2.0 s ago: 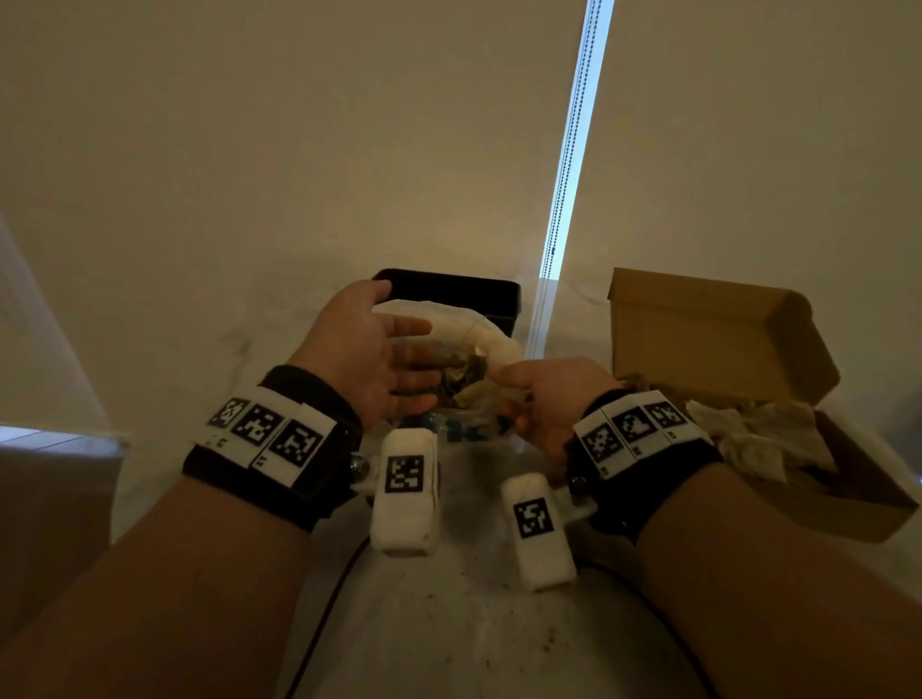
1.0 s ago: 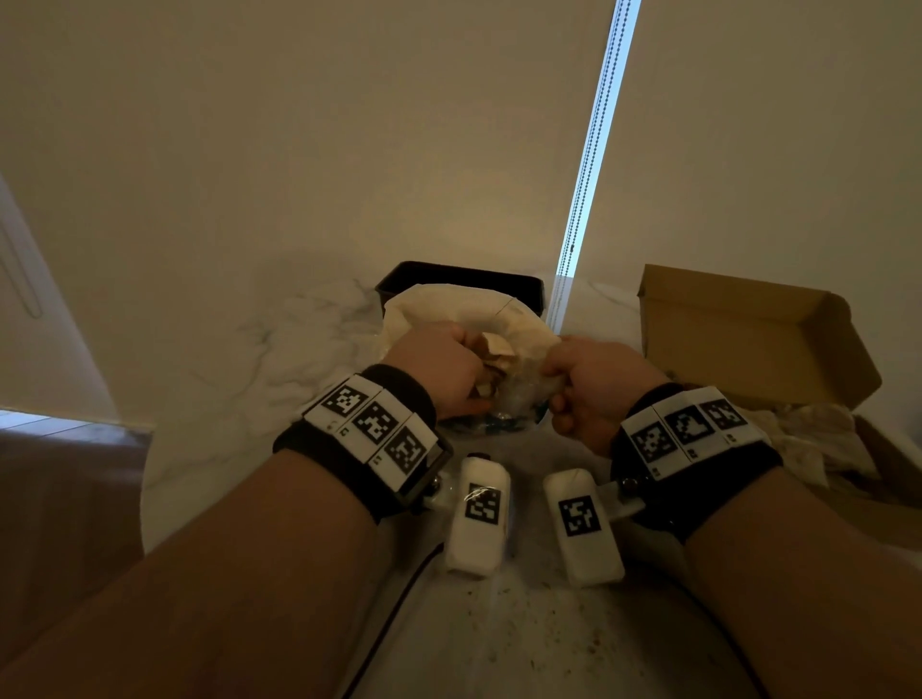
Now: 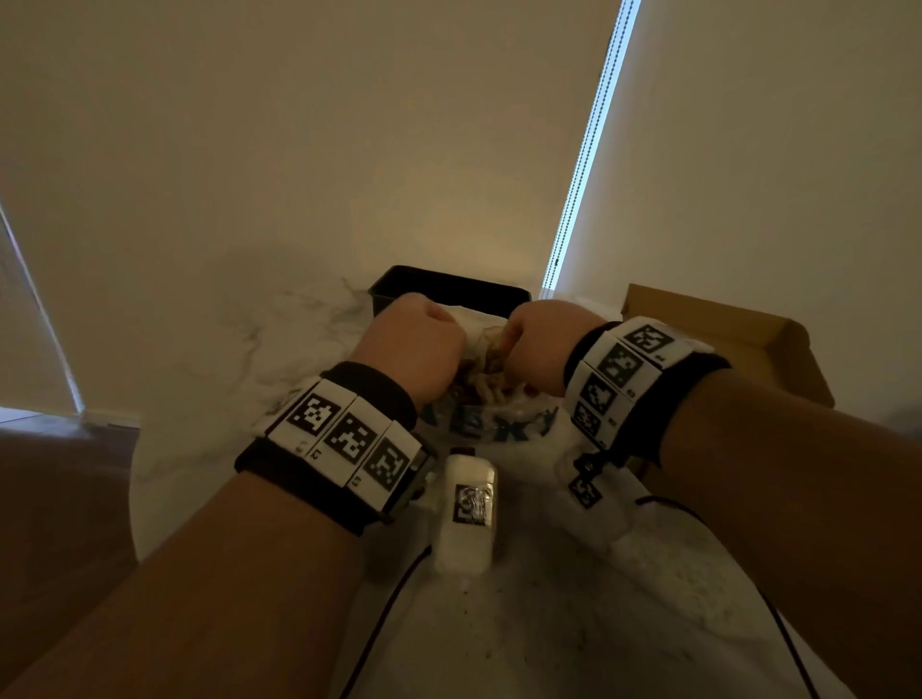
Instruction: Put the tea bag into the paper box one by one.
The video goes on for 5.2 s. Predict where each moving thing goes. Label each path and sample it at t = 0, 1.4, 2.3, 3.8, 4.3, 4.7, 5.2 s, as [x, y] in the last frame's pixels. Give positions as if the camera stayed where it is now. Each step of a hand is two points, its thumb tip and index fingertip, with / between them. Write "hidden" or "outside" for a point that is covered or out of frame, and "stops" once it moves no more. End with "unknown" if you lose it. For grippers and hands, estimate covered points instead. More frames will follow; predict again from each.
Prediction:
white plastic bag with blue lettering: [483, 392] [505, 415] [516, 389] [592, 409] stops
tangled bunch of tea bags: [487, 378] [495, 367] [553, 299] [529, 387] [515, 370] [502, 363] [503, 374]
brown tea bag: hidden hidden [584, 238] [556, 331] [591, 331] [627, 317] [667, 314]
left hand: [451, 332]/[457, 328] [474, 397]/[457, 404] [477, 328]/[468, 328] [545, 323]/[573, 343] [534, 311]/[551, 330] [516, 299]/[530, 324] [530, 325]/[536, 340]
right hand: [511, 357]/[510, 355] [509, 382]/[512, 367] [573, 291]/[567, 274] [545, 367]/[542, 362] [610, 331]/[607, 327] [629, 308]/[627, 301] [663, 292]/[658, 295]

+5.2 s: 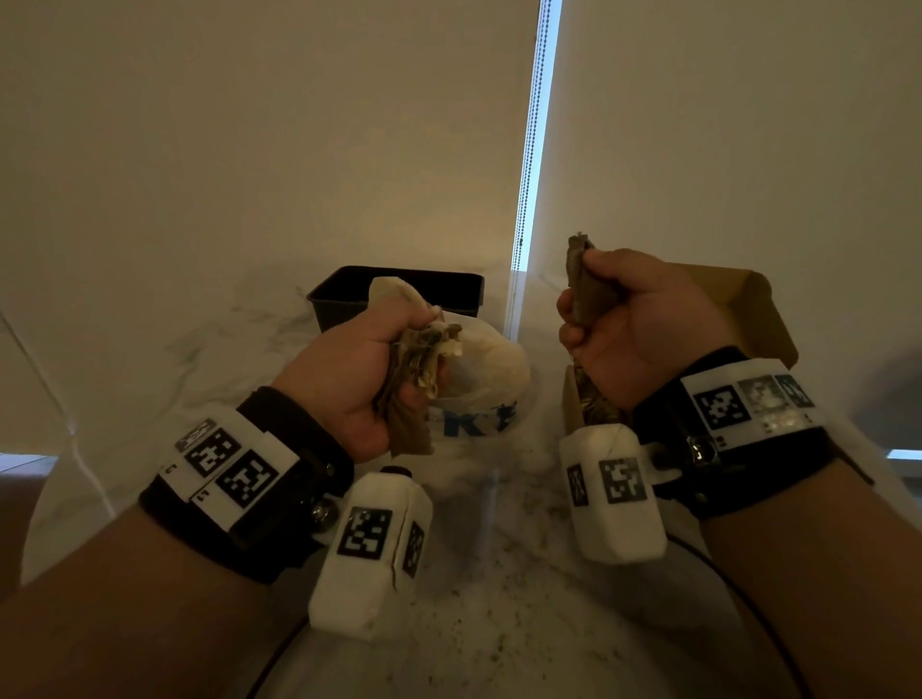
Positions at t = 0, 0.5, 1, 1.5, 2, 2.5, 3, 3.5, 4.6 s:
tangled bunch of tea bags: [415, 368] [439, 329] [473, 371] [464, 363] [481, 373] [485, 378] [371, 278] [440, 339] [460, 346]
brown tea bag: [586, 281] [587, 296] [602, 303] [579, 310] [594, 298] [599, 288] [545, 368] [600, 291] [525, 334]
pale tea bag: [392, 293] [417, 245] [478, 311] [459, 303] [479, 312] [487, 313] [350, 212] [449, 290] [447, 270]
left hand: [437, 311]/[448, 327] [489, 260]/[464, 292] [518, 335]/[520, 329] [488, 334]/[499, 332] [526, 338]/[521, 342] [517, 330]/[499, 362] [388, 217]/[383, 249] [472, 305]/[446, 330] [491, 290]/[491, 310]
right hand: [580, 258]/[574, 262] [585, 276]/[568, 235] [603, 283]/[596, 254] [581, 272]/[568, 260] [601, 262]/[587, 246] [606, 248]/[591, 237] [521, 333]/[493, 322] [605, 244]/[559, 223] [520, 294]/[509, 278]

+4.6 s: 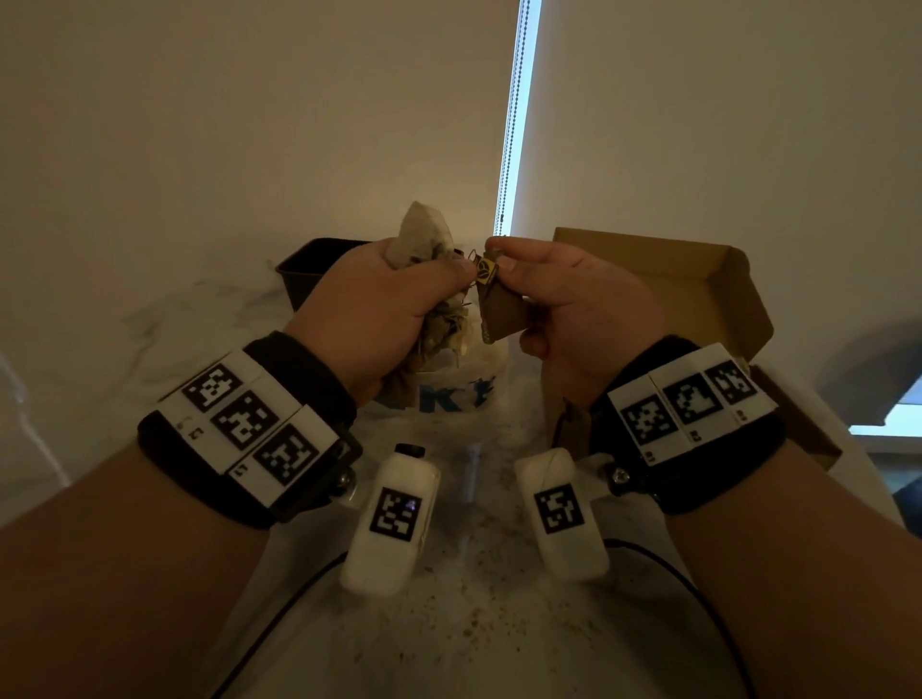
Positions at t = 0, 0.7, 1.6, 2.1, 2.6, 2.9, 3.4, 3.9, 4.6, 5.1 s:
tangled bunch of tea bags: [435, 317] [467, 337] [526, 417] [480, 340] [480, 366] [469, 364] [449, 337] [451, 336] [510, 374] [505, 383]
brown tea bag: [503, 306] [597, 285] [599, 375] hidden hidden hidden hidden hidden hidden hidden
pale tea bag: [421, 236] [454, 256] [538, 349] [474, 287] [494, 311] [521, 306] [500, 315] [502, 302] [753, 360] [755, 404]
left hand: [468, 257]/[468, 280] [503, 275]/[494, 310] [570, 373]/[573, 386] [452, 228]/[535, 295] [496, 264]/[542, 333] [488, 289]/[505, 324] [474, 261]/[486, 293] [465, 258]/[474, 286] [538, 292]/[554, 330] [530, 297]/[548, 336]
right hand: [498, 263]/[487, 246] [597, 259]/[586, 235] [618, 397]/[601, 389] [512, 250]/[512, 271] [492, 308]/[497, 316] [528, 292]/[522, 287] [508, 316]/[502, 282] [517, 308]/[503, 266] [771, 360]/[754, 329] [736, 389]/[735, 362]

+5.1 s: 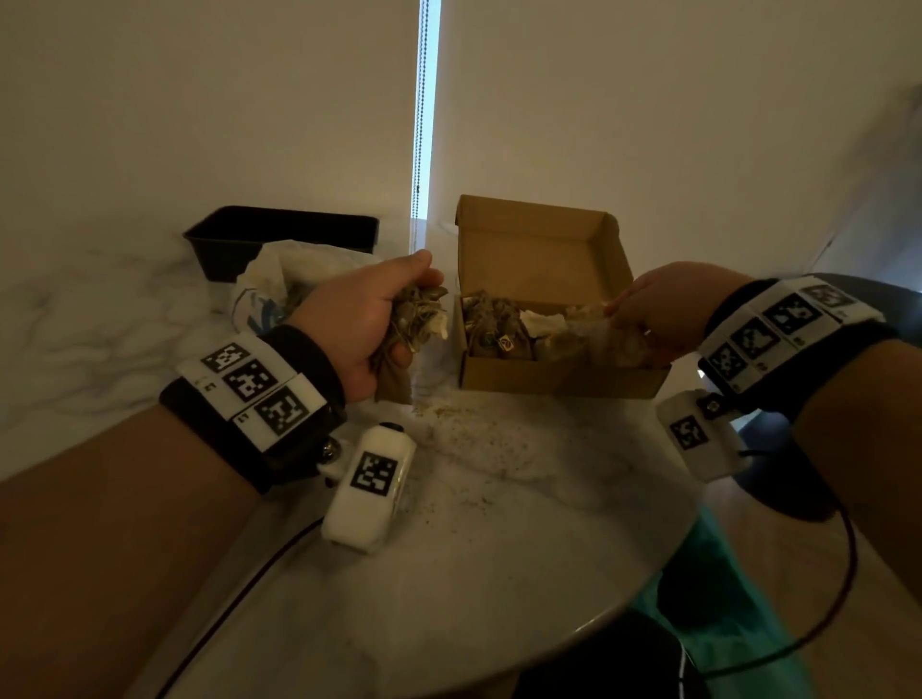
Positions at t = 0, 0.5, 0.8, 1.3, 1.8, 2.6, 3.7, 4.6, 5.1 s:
tangled bunch of tea bags: [412, 324] [389, 299] [343, 261] [358, 267] [351, 266] [311, 248] [373, 303] [378, 307] [350, 289]
pale tea bag: [612, 334] [560, 342] hidden hidden hidden hidden hidden hidden hidden
brown tea bag: [392, 380] [382, 358] [353, 311] [385, 309] [399, 309] [439, 295] [487, 263] [487, 252] [479, 238]
left hand: [428, 250]/[446, 283] [379, 206]/[421, 258] [355, 191]/[360, 224] [366, 185]/[378, 246] [354, 228]/[354, 237] [307, 199]/[309, 212] [396, 238]/[398, 260] [399, 258]/[400, 270] [379, 239]/[375, 253]
right hand: [599, 324]/[602, 305] [480, 262]/[486, 280] [368, 241]/[368, 260] [366, 295]/[380, 282] [384, 306]/[381, 276] [410, 260]/[407, 262] [478, 209]/[444, 213] [492, 211]/[440, 190] [472, 210]/[437, 184]

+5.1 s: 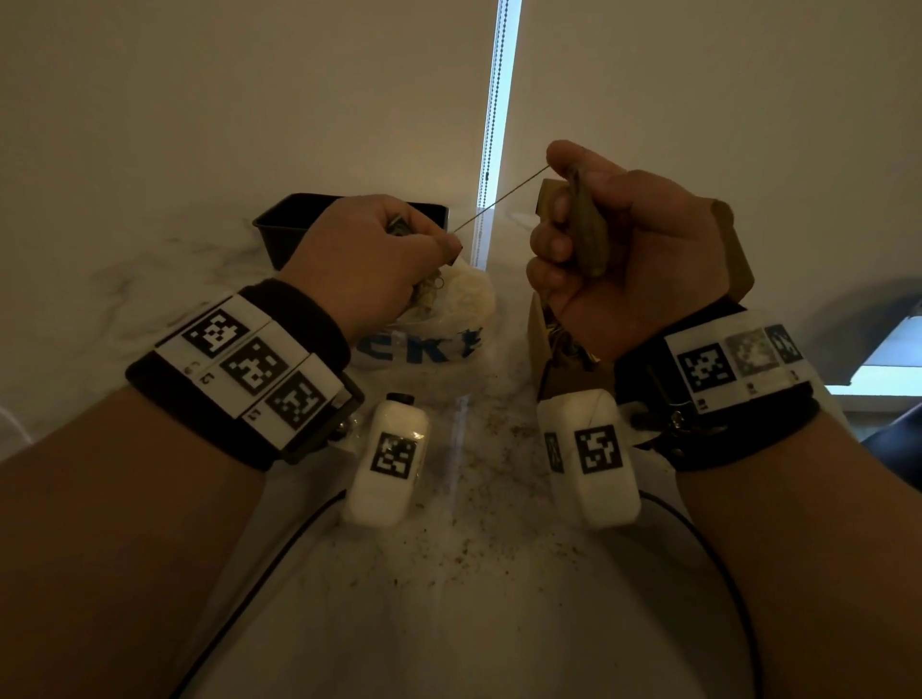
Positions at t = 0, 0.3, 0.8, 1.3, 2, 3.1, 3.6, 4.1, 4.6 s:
tangled bunch of tea bags: [424, 285] [443, 291] [463, 309] [448, 289] [465, 300] [485, 339] [440, 272] [436, 281] [416, 258]
brown tea bag: [586, 228] [568, 219] [574, 229] [495, 277] [523, 284] [557, 323] hidden hidden hidden
brown tea bag: hidden hidden hidden hidden hidden hidden hidden [439, 275] [458, 283]
left hand: [460, 228]/[453, 244] [492, 270]/[490, 274] [521, 283]/[518, 285] [493, 232]/[486, 238] [503, 238]/[504, 247] [519, 278]/[514, 302] [415, 173]/[468, 232] [433, 200]/[448, 249] [418, 203]/[434, 228]
right hand: [581, 192]/[538, 160] [568, 192]/[550, 149] [567, 206]/[551, 188] [501, 239]/[489, 226] [521, 256]/[515, 232] [566, 339]/[559, 335] [486, 198]/[497, 210] [442, 253]/[449, 278] [461, 252]/[456, 255]

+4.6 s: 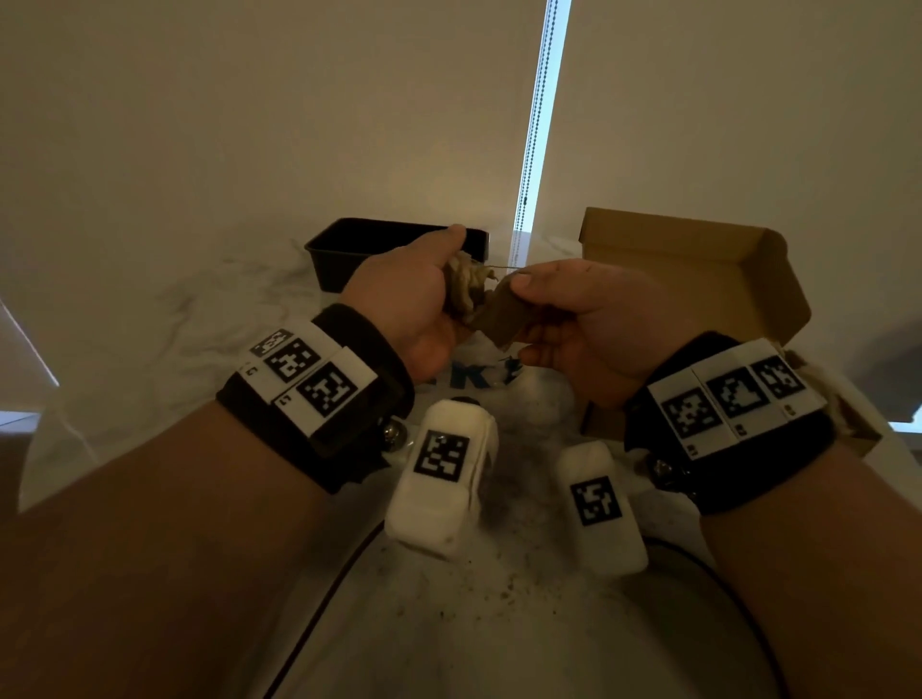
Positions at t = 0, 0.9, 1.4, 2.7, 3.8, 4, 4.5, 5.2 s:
tangled bunch of tea bags: [462, 285] [465, 290] [473, 307] [488, 322] [406, 243] [405, 245] [435, 259] [484, 281]
brown tea bag: [504, 311] [635, 269] [659, 255] [671, 261] [568, 336] [572, 327] [635, 240] [624, 226]
left hand: [467, 232]/[481, 257] [464, 199]/[469, 259] [489, 250]/[487, 273] [532, 265]/[537, 278] [409, 171]/[412, 172] [413, 175]/[414, 176] [507, 265]/[509, 271] [540, 297]/[543, 297]
right hand: [509, 281]/[504, 284] [639, 212]/[624, 220] [673, 197]/[660, 200] [682, 195]/[688, 208] [536, 282]/[514, 285] [555, 267]/[519, 269] [645, 204]/[624, 154] [625, 203]/[615, 183]

